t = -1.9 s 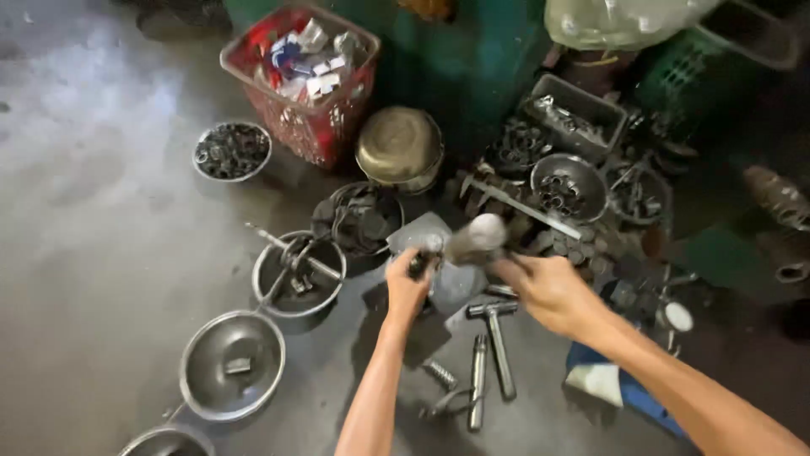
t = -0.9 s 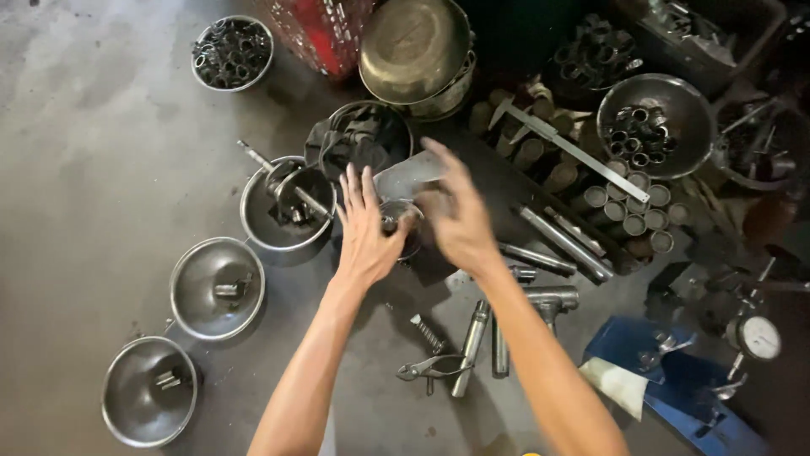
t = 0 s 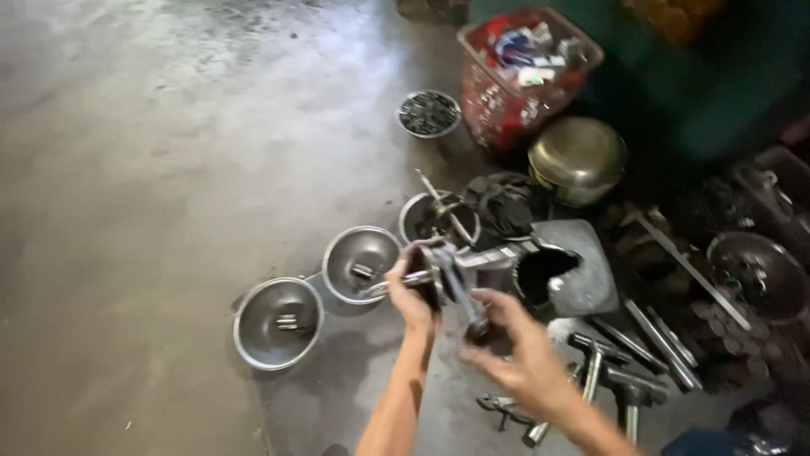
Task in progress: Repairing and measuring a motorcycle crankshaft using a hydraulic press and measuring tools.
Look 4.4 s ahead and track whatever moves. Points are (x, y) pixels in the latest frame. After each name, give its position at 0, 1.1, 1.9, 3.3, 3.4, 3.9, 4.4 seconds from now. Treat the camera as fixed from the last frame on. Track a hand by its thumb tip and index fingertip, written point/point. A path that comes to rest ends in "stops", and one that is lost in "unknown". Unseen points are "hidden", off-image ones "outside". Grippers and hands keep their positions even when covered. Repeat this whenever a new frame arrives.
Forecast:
steel crankshaft with connecting rod: (440, 271) (83, 103) (240, 183) (807, 319) (809, 322) outside outside
left hand: (401, 264)/(422, 246) outside (146, 191)/(238, 143) outside outside outside outside
right hand: (465, 340)/(473, 289) (319, 70)/(312, 57) (300, 156)/(318, 129) outside outside outside outside

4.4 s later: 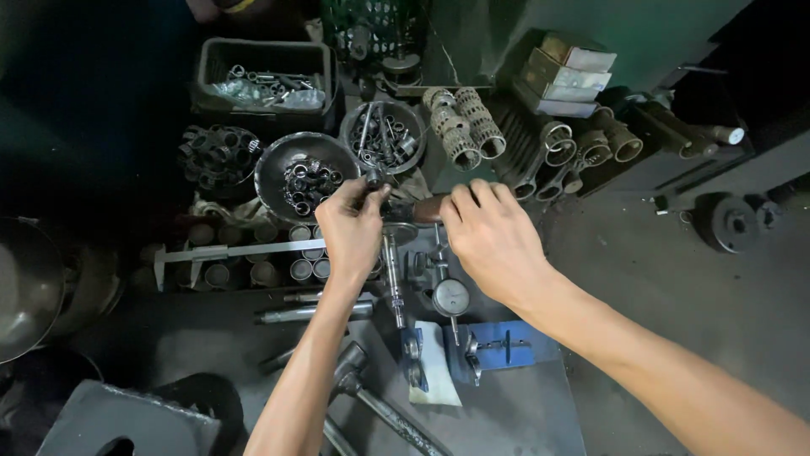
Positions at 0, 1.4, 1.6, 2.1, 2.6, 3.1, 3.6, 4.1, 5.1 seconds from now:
steel crankshaft with connecting rod: (386, 228) (383, 213) (375, 215) (280, 310) outside outside outside outside outside
brown-handled chisel tool: (428, 210) (430, 210) (442, 214) (413, 201) stops
left hand: (380, 190)/(377, 181) (371, 195)/(370, 181) (360, 199)/(358, 185) (278, 310)/(277, 273) outside outside outside outside outside
right hand: (466, 235)/(452, 203) (470, 228)/(459, 205) (481, 234)/(472, 209) (324, 291)/(306, 257) outside outside outside outside outside

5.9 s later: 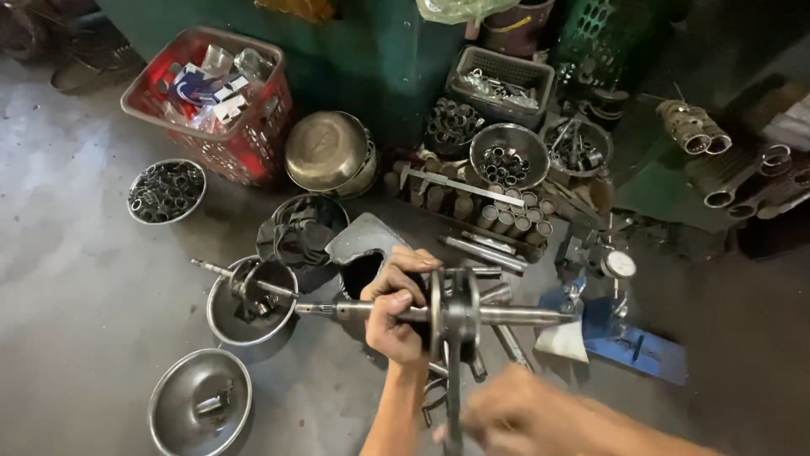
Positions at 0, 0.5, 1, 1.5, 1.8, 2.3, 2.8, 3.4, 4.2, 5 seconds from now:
steel crankshaft with connecting rod: (453, 314) (454, 316) (459, 319) (462, 315) (468, 319) (461, 316) (475, 332) (467, 319) (465, 316) (468, 307)
left hand: (404, 304)/(423, 302) (407, 306)/(424, 304) (413, 307)/(431, 305) (418, 303)/(435, 302) (422, 306)/(439, 306) (417, 306)/(434, 304) (424, 311)/(440, 312) (420, 300)/(436, 303) (423, 298)/(440, 300) (422, 291)/(439, 295)
right hand: (496, 377)/(498, 380) (512, 314)/(499, 299) (492, 290)/(493, 300) (491, 364)/(499, 366) (502, 345)/(503, 341) (509, 287)/(492, 281) (511, 275)/(498, 269) (474, 368)/(468, 360) (508, 368)/(486, 368) (524, 380)/(485, 377)

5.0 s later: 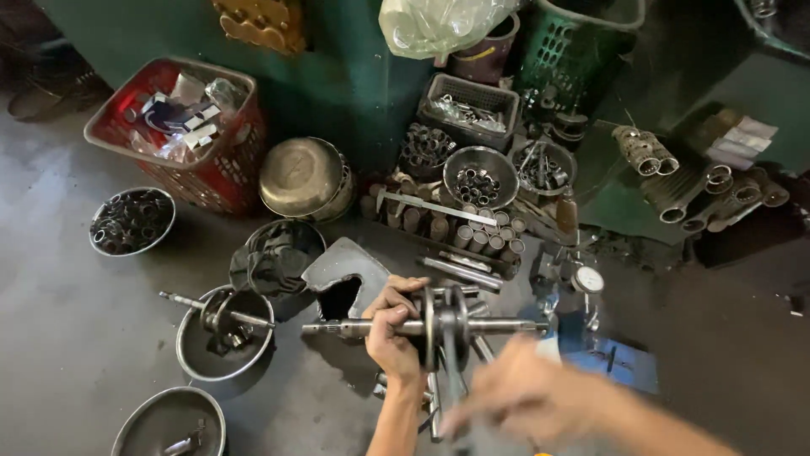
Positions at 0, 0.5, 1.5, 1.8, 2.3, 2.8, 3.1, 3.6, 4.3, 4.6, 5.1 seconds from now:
steel crankshaft with connecting rod: (444, 328) (447, 335) (452, 339) (443, 330) (422, 305) (174, 425) outside outside (221, 443) (216, 450) outside
notched gray steel plate: (347, 270) (347, 270) (347, 270) (347, 270) (347, 270) (347, 270) (381, 282) hidden hidden hidden hidden
hollow steel cylinder stand with holed end: (339, 303) (339, 303) (339, 303) (339, 303) (326, 309) (311, 316) (343, 313) (351, 271) (361, 273) stops
left hand: (399, 314)/(415, 317) (402, 317)/(419, 322) (404, 320)/(420, 325) (399, 313)/(413, 320) (368, 285)/(392, 270) (111, 420)/(170, 365) outside/(142, 441) outside (176, 448)/(209, 405) outside/(202, 415) outside/(188, 423)
right hand: (502, 398)/(464, 398) (477, 403)/(466, 406) (501, 300)/(471, 288) (544, 327)/(516, 314) (464, 321)/(462, 310) (315, 300)/(316, 296) (310, 323)/(332, 313) (389, 244)/(389, 246) (428, 259)/(432, 255) (363, 254)/(363, 249) (252, 447)/(246, 433)

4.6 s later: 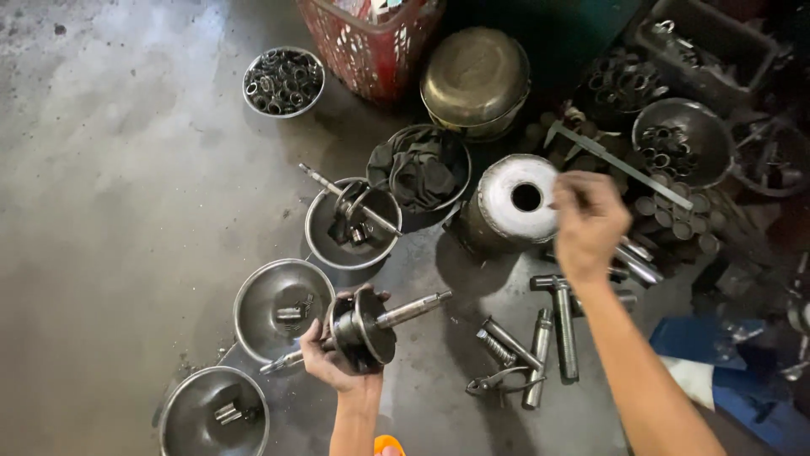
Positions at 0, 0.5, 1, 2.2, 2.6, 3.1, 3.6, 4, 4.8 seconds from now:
steel crankshaft with connecting rod: (359, 329) (344, 335) (387, 325) (523, 199) (531, 192) stops
large long-handled metal hammer: (614, 307) (614, 307) (614, 307) (614, 307) (614, 307) (588, 347) (561, 331) (594, 322) (563, 327)
blue truing stand with rollers: (721, 367) (721, 367) (721, 367) (721, 367) (721, 367) (721, 367) (721, 367) (721, 367) (755, 410)
white flared plastic piece: (687, 380) (687, 380) (687, 380) (687, 380) (687, 380) (687, 380) (687, 380) (687, 380) (712, 396)
metal pliers: (500, 381) (500, 381) (500, 381) (500, 381) (500, 381) (500, 381) (494, 409) hidden hidden
long steel tube: (537, 358) (537, 358) (537, 358) (537, 358) (537, 358) (537, 358) (525, 363) (564, 346) (534, 352)
short steel punch tube: (513, 343) (513, 343) (513, 343) (513, 343) (513, 343) (510, 354) (499, 363) (534, 349) (522, 355)
steel coil spring on pin: (496, 347) (496, 347) (496, 347) (496, 347) (496, 347) (491, 357) (481, 365) (516, 357) (502, 359)
left hand: (314, 321)/(349, 291) (293, 328)/(333, 293) (335, 292)/(385, 280) (500, 201)/(499, 208) (494, 280)/(493, 282) (478, 349)/(497, 331) (482, 356)/(502, 336) (611, 382)/(637, 350) (716, 395)/(721, 369)
right hand: (561, 188)/(563, 181) (395, 342)/(391, 326) (422, 344)/(424, 326) (559, 213)/(556, 201) (661, 231)/(662, 225) (571, 342)/(577, 348) (559, 339)/(559, 341) outside outside/(809, 434)

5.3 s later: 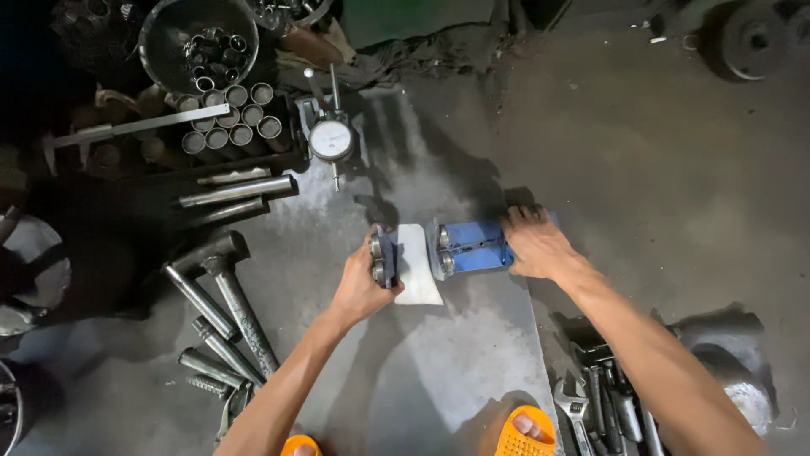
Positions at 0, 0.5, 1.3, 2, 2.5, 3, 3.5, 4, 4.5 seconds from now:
steel crankshaft with connecting rod: (6, 247) (6, 247) (6, 247) (6, 247) (6, 247) (6, 247) outside (35, 313) (400, 285)
blue truing stand with rollers: (456, 248) (467, 247) (461, 241) (464, 252) (470, 247) (439, 277) stops
white flared plastic piece: (414, 266) (415, 267) (352, 253) (344, 265) (344, 265) (344, 265) (344, 265) (344, 265) hidden
left hand: (399, 283)/(387, 234) (443, 303)/(398, 283) (337, 286)/(321, 238) (405, 313)/(383, 277) (402, 313)/(389, 286) (3, 366)/outside outside outside (387, 292)/(394, 275)
right hand: (517, 267)/(511, 229) (467, 262)/(474, 269) (514, 238)/(528, 229) (521, 239)/(527, 229) (472, 258)/(463, 246) (466, 196)/(462, 189) (58, 293)/(41, 276) (155, 280)/(137, 236) (481, 292)/(476, 258)

